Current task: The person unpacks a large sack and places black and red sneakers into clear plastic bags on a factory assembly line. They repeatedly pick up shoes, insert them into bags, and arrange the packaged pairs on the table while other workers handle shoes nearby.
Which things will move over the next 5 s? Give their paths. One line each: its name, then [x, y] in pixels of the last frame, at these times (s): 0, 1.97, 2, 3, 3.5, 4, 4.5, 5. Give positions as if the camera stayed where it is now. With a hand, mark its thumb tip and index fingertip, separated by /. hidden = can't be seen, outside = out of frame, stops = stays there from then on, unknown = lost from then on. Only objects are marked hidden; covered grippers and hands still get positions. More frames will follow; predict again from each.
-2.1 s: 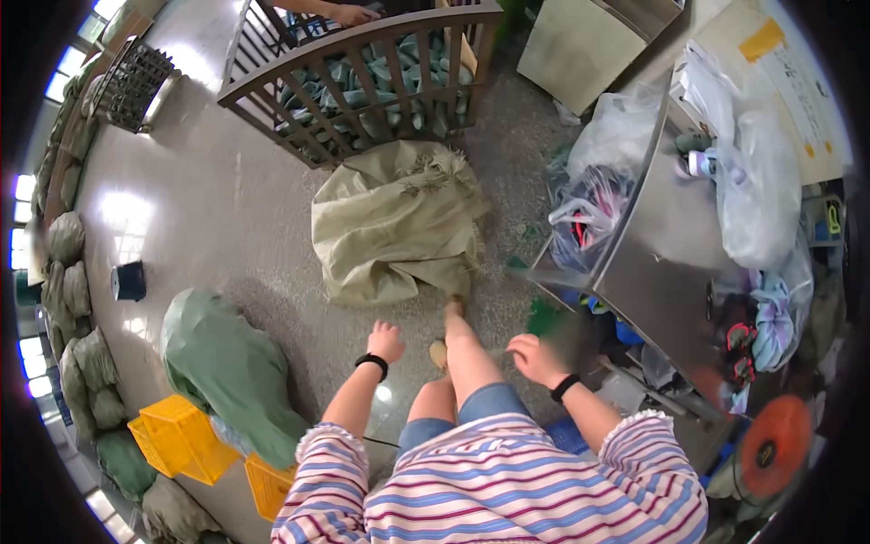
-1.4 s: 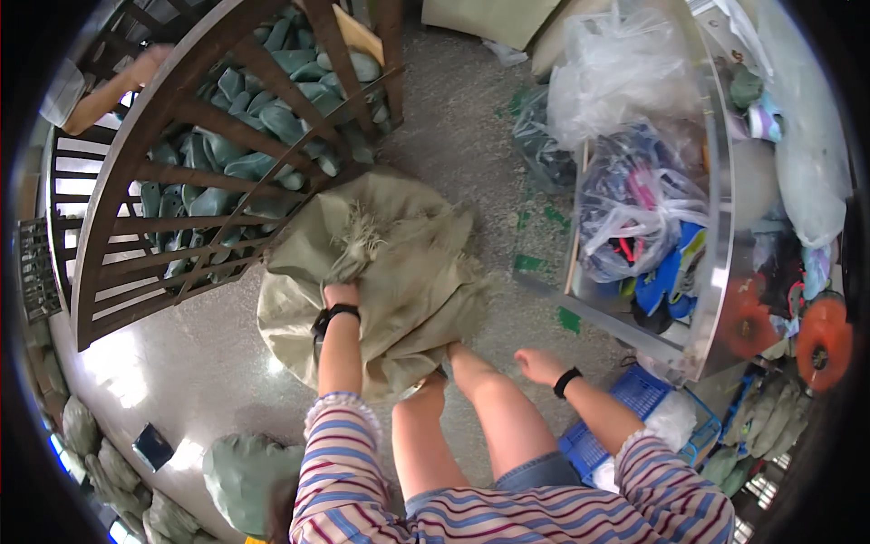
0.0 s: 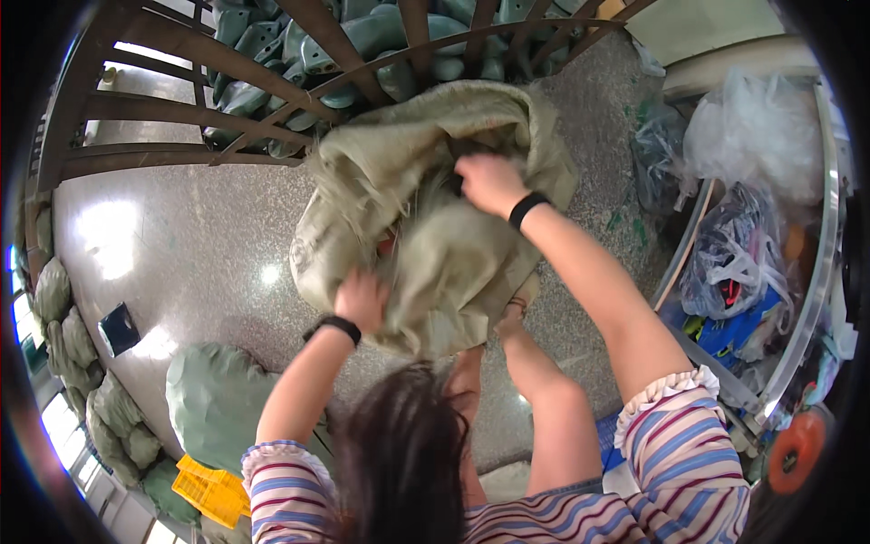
large beige woven sack: [428, 218] [166, 486] [166, 486] hidden hidden hidden hidden hidden
clear plastic bag of shoe uppers: hidden [504, 403] [518, 441] hidden hidden hidden hidden hidden
left hand: [366, 310]/[366, 293] outside outside unknown
right hand: [470, 182]/[463, 170] [707, 476]/[683, 452] [769, 502]/[756, 482] unknown

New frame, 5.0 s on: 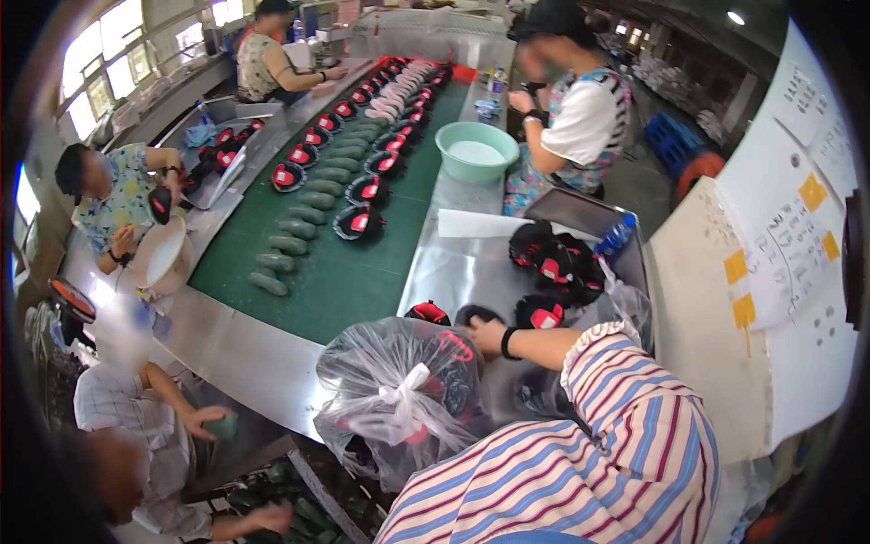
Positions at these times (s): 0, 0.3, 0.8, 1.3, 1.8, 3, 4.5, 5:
clear plastic bag of shoe uppers: [401, 394] [394, 391] [402, 394] [436, 360] [424, 359] [430, 360] [419, 359] [426, 381]
black and red shoe upper: [476, 321] [523, 281] stops
black and red shoe upper: [427, 314] [407, 319] [478, 290] [477, 284] stops
left hand: outside [339, 453]/[310, 408] [380, 418]/[370, 401] [429, 356]/[425, 347] [459, 412]/[457, 399] [463, 374]/[451, 365] [427, 442]/[415, 414] [418, 450]/[419, 420]
right hand: [479, 351]/[462, 333] [441, 339]/[408, 326] [489, 303]/[474, 293] [483, 306]/[470, 294] [447, 360]/[435, 335] [453, 362]/[445, 342] [449, 355]/[448, 349] [495, 385]/[491, 385]

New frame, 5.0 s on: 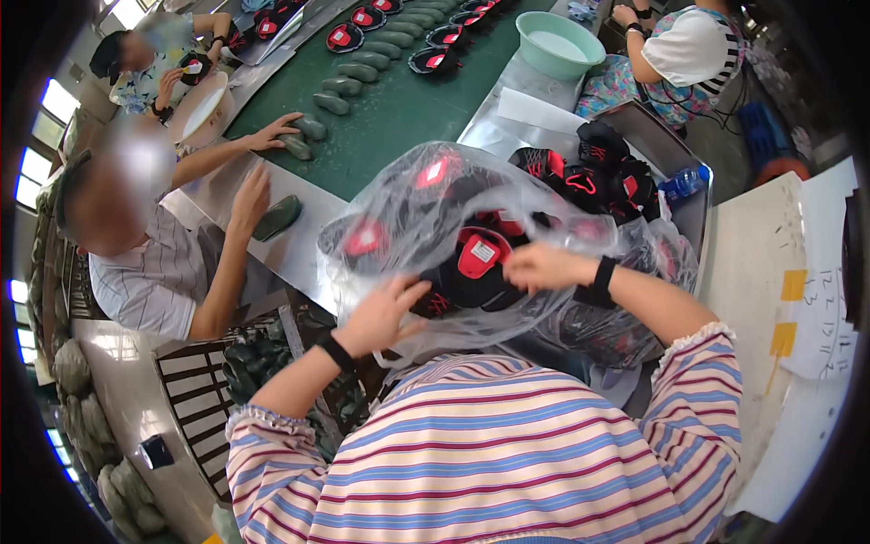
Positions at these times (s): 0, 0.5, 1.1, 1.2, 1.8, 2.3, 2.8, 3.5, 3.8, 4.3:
clear plastic bag of shoe uppers: [449, 252] [461, 224] [459, 254] [460, 260] [455, 267] stops
black and red shoe upper: hidden [443, 177] [439, 194] [443, 198] [501, 174] [516, 178] [540, 173] [529, 184] [531, 180] [461, 161]
black and red shoe upper: hidden hidden hidden hidden [448, 177] [459, 185] [409, 142] [400, 180] [386, 152] [356, 120]
left hand: [417, 325]/[428, 293] [395, 168]/[394, 151] [384, 187]/[388, 169] [394, 188]/[397, 166] [438, 203]/[441, 151] [434, 206]/[445, 172] [386, 172]/[373, 140] [376, 173]/[357, 162] [371, 157]/[345, 138] [337, 135]/[346, 132]
right hand: [521, 280]/[516, 278] [490, 142]/[489, 137] [469, 219]/[468, 187] [453, 229]/[452, 196] [531, 160]/[511, 166] [536, 171]/[525, 171] [561, 173]/[542, 171] [564, 177]/[548, 175] [556, 155]/[525, 149] [502, 162]/[489, 150]

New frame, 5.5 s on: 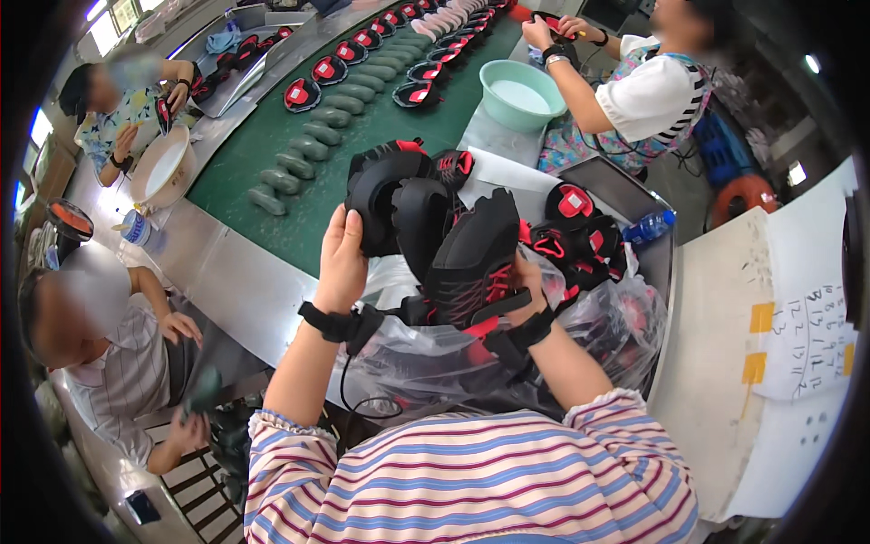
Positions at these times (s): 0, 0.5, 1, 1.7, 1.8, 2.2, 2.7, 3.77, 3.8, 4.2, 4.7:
clear plastic bag of shoe uppers: [435, 347] [435, 347] [435, 347] [435, 347] [435, 347] [427, 323] [429, 327] [423, 355] [423, 354] [412, 351] [417, 346]
black and red shoe upper: [476, 258] [532, 247] [513, 206] [444, 202] [429, 214] [283, 169] [231, 157] stops
black and red shoe upper: [383, 193] [369, 193] [365, 175] [372, 176] stops
black and red shoe upper: [421, 224] [445, 207] [463, 193] [428, 207] [422, 209] [400, 218] stops
black and red shoe upper: hidden hidden hidden hidden hidden hidden [451, 297] [413, 314] [412, 313] [410, 308] [404, 304]
left hand: [346, 210]/[364, 194] [343, 208]/[353, 194] [332, 171]/[348, 165] [411, 190]/[421, 186] [417, 211]/[412, 196] [285, 190]/[277, 172] [414, 318]/[423, 294] [375, 318]/[396, 256] [380, 308]/[394, 238] [344, 310]/[358, 253] [350, 300]/[359, 249]
right hand: [525, 250]/[494, 239] [535, 250]/[499, 233] [522, 218]/[509, 213] [478, 207]/[467, 206] [474, 211]/[465, 210] [504, 285]/[495, 283] [474, 298]/[470, 293] [432, 307]/[426, 260] [434, 291]/[425, 261] [460, 284]/[437, 284] [491, 273]/[459, 263]

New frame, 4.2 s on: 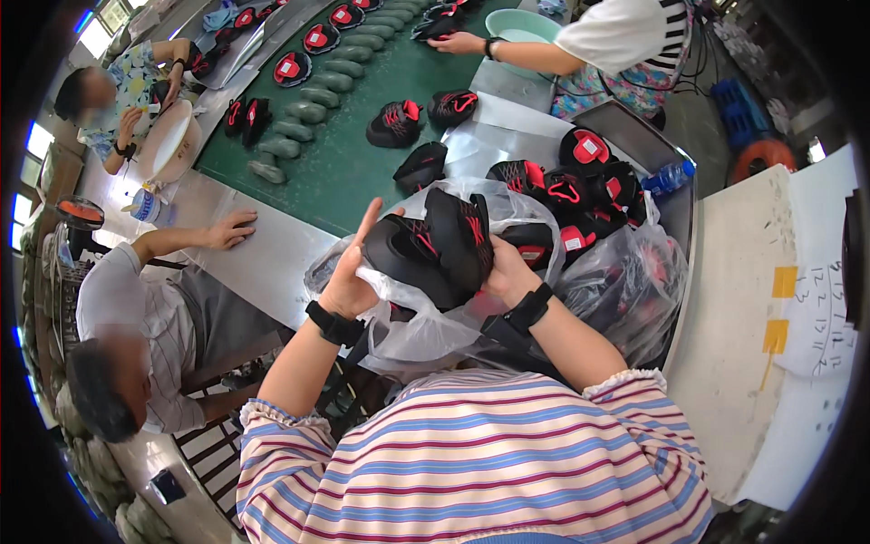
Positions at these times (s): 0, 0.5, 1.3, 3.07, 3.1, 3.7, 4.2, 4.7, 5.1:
black and red shoe upper: [432, 249] [431, 246] [232, 122] [201, 155] stops
black and red shoe upper: hidden hidden hidden [362, 237] [365, 236] [410, 263] [404, 214] [365, 182] [294, 113]
left hand: [368, 253]/[380, 197] [374, 243]/[381, 193] [207, 138]/[203, 148] [343, 267]/[327, 215] [351, 271]/[331, 219] [333, 246]/[370, 232] [333, 240]/[345, 200] [352, 197]/[360, 191] [274, 116]/[271, 119]
right hand: [482, 226]/[459, 225] [511, 214]/[480, 204] [436, 360]/[424, 357] [413, 275]/[421, 235] [413, 270]/[423, 229] [443, 286]/[454, 262] [465, 215]/[443, 152] [468, 188]/[444, 141] [438, 209]/[428, 182]

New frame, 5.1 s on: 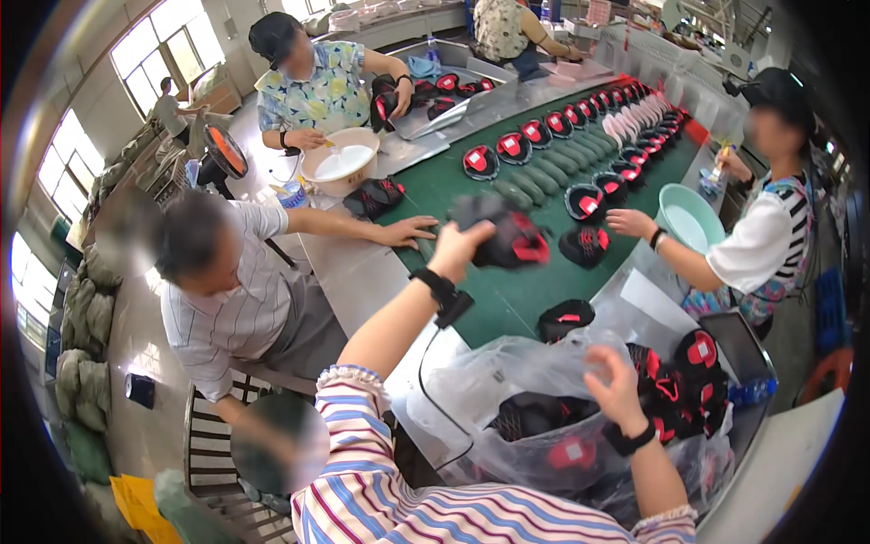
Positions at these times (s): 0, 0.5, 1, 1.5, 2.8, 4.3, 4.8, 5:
black and red shoe upper: [500, 231] [427, 189] [427, 189] [427, 189] [427, 189] hidden hidden hidden
black and red shoe upper: hidden hidden [535, 440] [527, 426] [538, 427] [527, 360] [545, 363] [544, 353]
left hand: [486, 227]/[477, 223] [547, 369]/[550, 361] [504, 472]/[531, 420] [508, 444]/[501, 392] [508, 455]/[527, 421] [494, 345]/[495, 337] [516, 377]/[508, 327] [512, 374]/[505, 335]
right hand: [587, 379]/[590, 354] [523, 448]/[519, 426] [550, 467]/[542, 468] [538, 471]/[531, 437] [565, 488]/[551, 462] [548, 410]/[581, 350] [581, 403]/[592, 347] [585, 404]/[599, 354]

